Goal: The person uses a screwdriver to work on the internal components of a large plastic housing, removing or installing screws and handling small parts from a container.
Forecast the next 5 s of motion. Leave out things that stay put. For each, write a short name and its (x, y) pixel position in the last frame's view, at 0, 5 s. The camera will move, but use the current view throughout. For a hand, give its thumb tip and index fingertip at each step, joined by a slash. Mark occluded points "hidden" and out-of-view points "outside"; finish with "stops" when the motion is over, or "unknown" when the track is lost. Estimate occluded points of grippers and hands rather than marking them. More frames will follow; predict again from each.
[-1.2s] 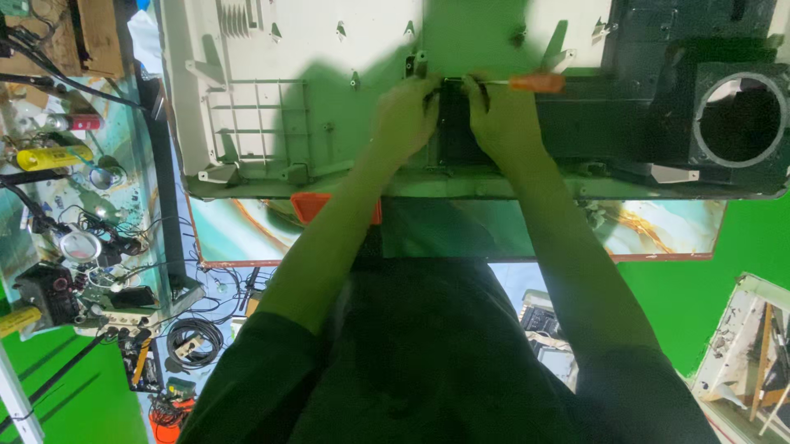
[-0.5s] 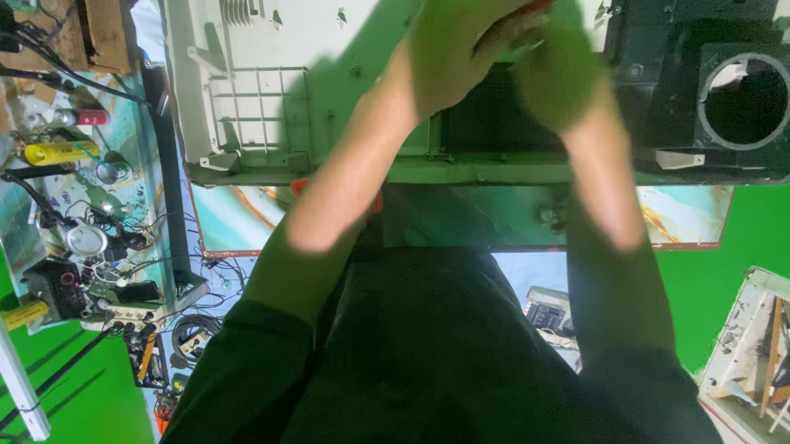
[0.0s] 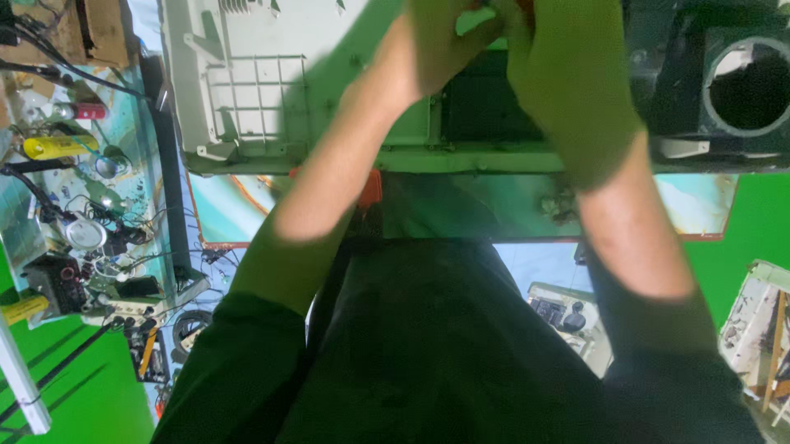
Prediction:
orange-handled screwdriver: (521, 10) (493, 14)
left hand: (503, 26)/(506, 6) (463, 37)/(472, 31)
right hand: (517, 15)/(518, 0) (495, 10)/(512, 18)

